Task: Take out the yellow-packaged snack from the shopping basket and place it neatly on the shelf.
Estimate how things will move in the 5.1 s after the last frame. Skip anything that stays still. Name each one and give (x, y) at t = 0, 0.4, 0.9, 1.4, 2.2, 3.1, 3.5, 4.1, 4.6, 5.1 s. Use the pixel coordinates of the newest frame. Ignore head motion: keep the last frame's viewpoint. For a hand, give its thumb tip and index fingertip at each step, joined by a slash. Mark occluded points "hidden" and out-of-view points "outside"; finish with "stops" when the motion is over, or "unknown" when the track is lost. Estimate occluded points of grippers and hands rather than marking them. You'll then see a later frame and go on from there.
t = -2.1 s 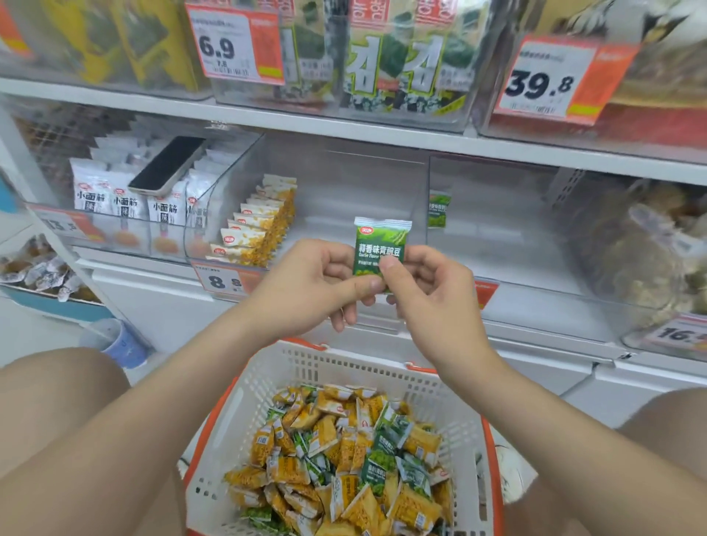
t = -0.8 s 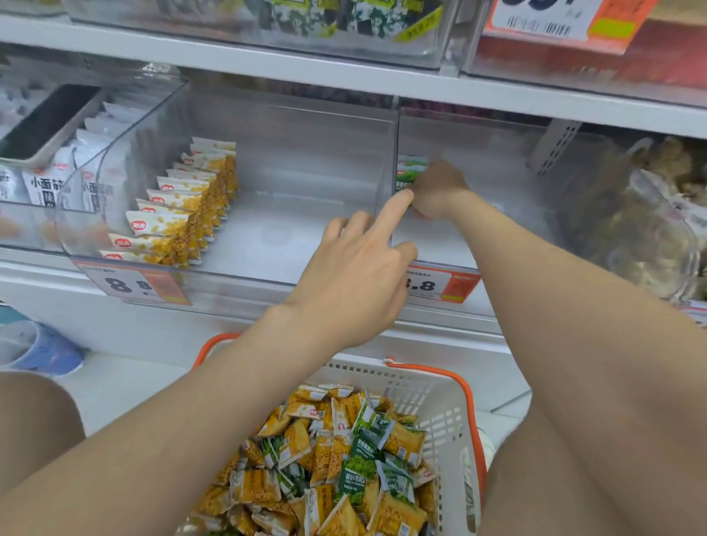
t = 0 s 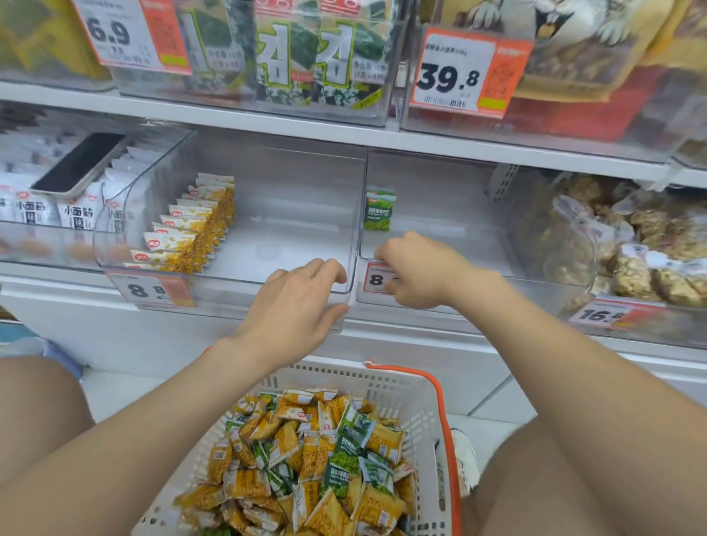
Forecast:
green pea snack packet: (378, 212) (378, 212) (378, 212) (378, 212) (378, 212) (378, 212) (378, 212) (378, 212) (371, 241) (373, 236)
green pea snack packet: hidden hidden hidden hidden (290, 379) (407, 211) (385, 223) (378, 221) stops
left hand: (349, 303)/(341, 280) (350, 302)/(340, 279) (322, 397)/(310, 399) (300, 482)/(290, 485) (305, 406)/(309, 378) (337, 273)/(342, 241) (342, 261)/(352, 246) (339, 266)/(352, 249) stops
right hand: (390, 282)/(393, 275) (391, 315)/(388, 310) (329, 396)/(343, 382) (386, 475)/(348, 473) (304, 387)/(299, 356) (414, 214)/(415, 214) (398, 231)/(399, 218) (377, 254)/(394, 242) (383, 235)/(389, 233) (374, 243)/(392, 232)

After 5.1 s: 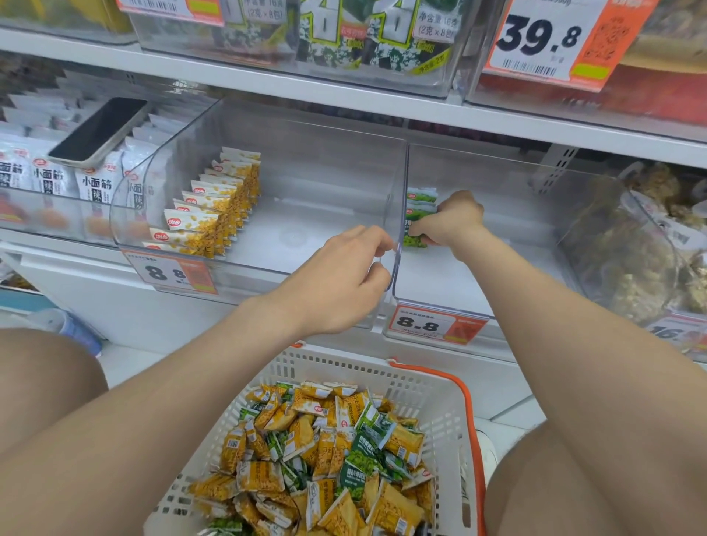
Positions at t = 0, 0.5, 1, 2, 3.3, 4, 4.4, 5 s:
yellow snack packet: hidden hidden hidden hidden (258, 309) (290, 204) (282, 178) (269, 176)
left hand: (377, 260)/(391, 243) (378, 265)/(391, 248) (376, 360)/(356, 361) (337, 464)/(327, 467) (241, 324)/(237, 291) (225, 221)/(218, 211) (231, 242)/(231, 220) (216, 236)/(226, 226)
right hand: (410, 234)/(431, 223) (417, 248)/(422, 255) (448, 254)/(432, 266) outside/(366, 507) (256, 312)/(266, 288) (291, 206)/(303, 209) (280, 177)/(296, 173) (279, 191)/(282, 183)

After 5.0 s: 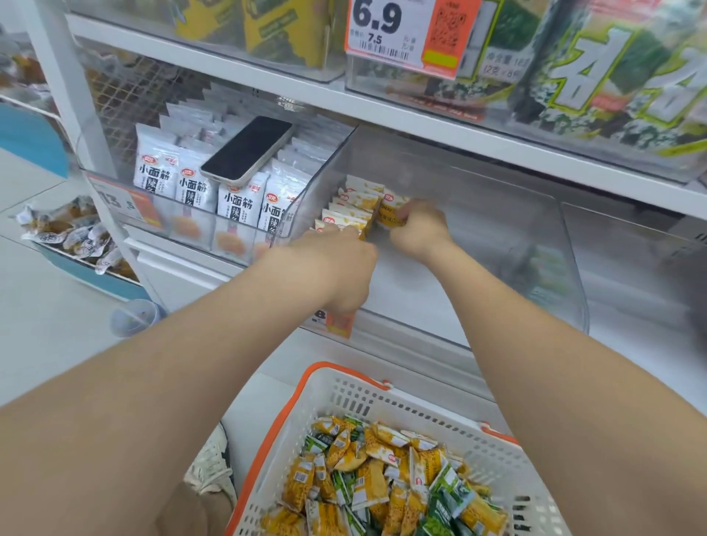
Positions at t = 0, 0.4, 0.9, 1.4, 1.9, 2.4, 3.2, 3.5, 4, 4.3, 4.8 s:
yellow snack packet: hidden hidden hidden hidden (407, 407) (433, 347) (393, 235) (391, 220) stops
left hand: (352, 275)/(356, 263) (413, 352)/(406, 341) outside (397, 525)/(380, 530) (411, 384)/(399, 407) (432, 362)/(422, 342) (372, 289)/(358, 291) (373, 289)/(358, 292) (385, 291)/(377, 286) (429, 412)/(412, 412) outside
right hand: (401, 229)/(402, 219) (437, 370)/(423, 362) outside outside (413, 473)/(420, 459) (437, 366)/(437, 358) (400, 223)/(406, 226) (400, 214)/(414, 207) (427, 244)/(420, 240) (476, 382)/(455, 377) outside

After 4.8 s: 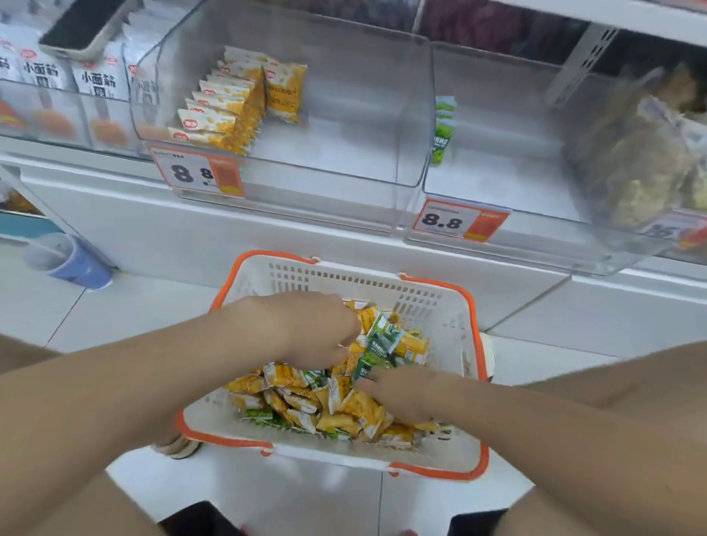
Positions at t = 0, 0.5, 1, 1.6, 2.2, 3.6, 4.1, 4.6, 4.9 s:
yellow snack packet: hidden hidden (316, 345) (304, 152) (299, 106) (278, 101) stops
yellow snack packet: hidden hidden hidden hidden hidden hidden hidden (308, 349) (294, 272)
left hand: (346, 347)/(338, 346) (334, 347)/(325, 345) (311, 321)/(311, 320) (316, 182)/(305, 145) (284, 133)/(254, 104) (282, 241)/(263, 241) unknown
right hand: (399, 398)/(360, 383) (387, 419)/(367, 410) (342, 357)/(343, 351) (340, 123)/(323, 155) (288, 110)/(292, 93) (299, 213)/(299, 214) unknown

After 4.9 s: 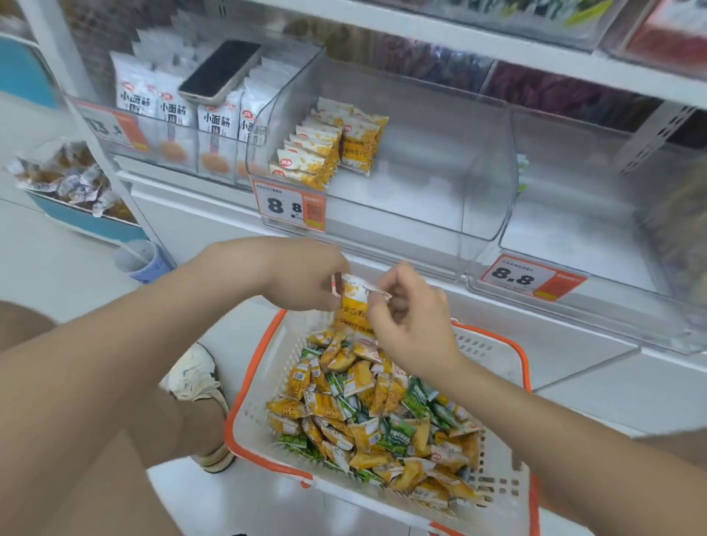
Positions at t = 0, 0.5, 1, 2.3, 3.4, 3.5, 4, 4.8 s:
yellow snack packet: (358, 305) (390, 214) (386, 205) (355, 154) stops
yellow snack packet: hidden hidden hidden hidden hidden (358, 384) (369, 271) (389, 144)
left hand: (341, 307)/(335, 292) (382, 223)/(388, 197) (379, 192)/(369, 162) (323, 187)/(333, 169) (341, 368)/(347, 381) (336, 354)/(359, 364) (362, 295)/(360, 276) (360, 209)/(342, 166)
right hand: (374, 293)/(381, 300) (407, 199)/(411, 177) (390, 193)/(390, 192) (380, 156)/(373, 157) (391, 433)/(384, 437) (380, 408)/(379, 416) (380, 255)/(377, 242) (398, 149)/(394, 158)

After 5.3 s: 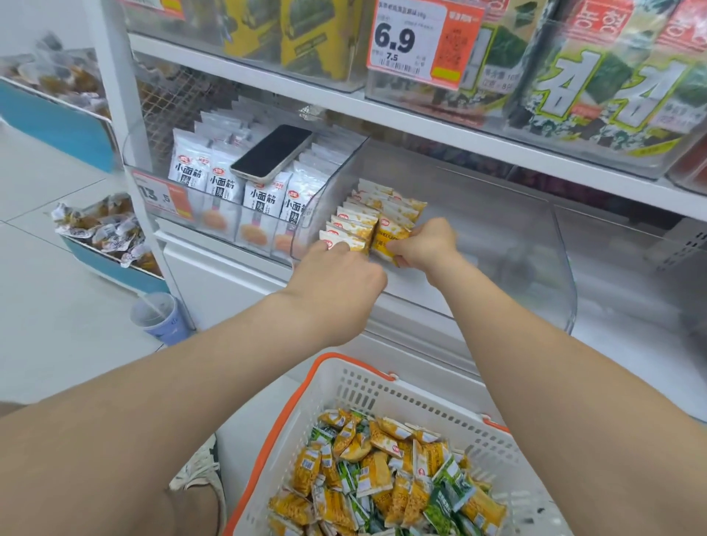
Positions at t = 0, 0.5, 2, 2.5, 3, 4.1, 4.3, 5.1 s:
yellow snack packet: hidden hidden hidden (384, 403) (445, 301) (394, 245) (388, 247) (389, 249)
right hand: (386, 249)/(401, 249) (391, 259)/(415, 249) (392, 480)/(368, 462) (394, 390)/(373, 365) (456, 296)/(453, 283) (390, 253)/(408, 252) (372, 254)/(407, 245) (402, 261)/(419, 260)

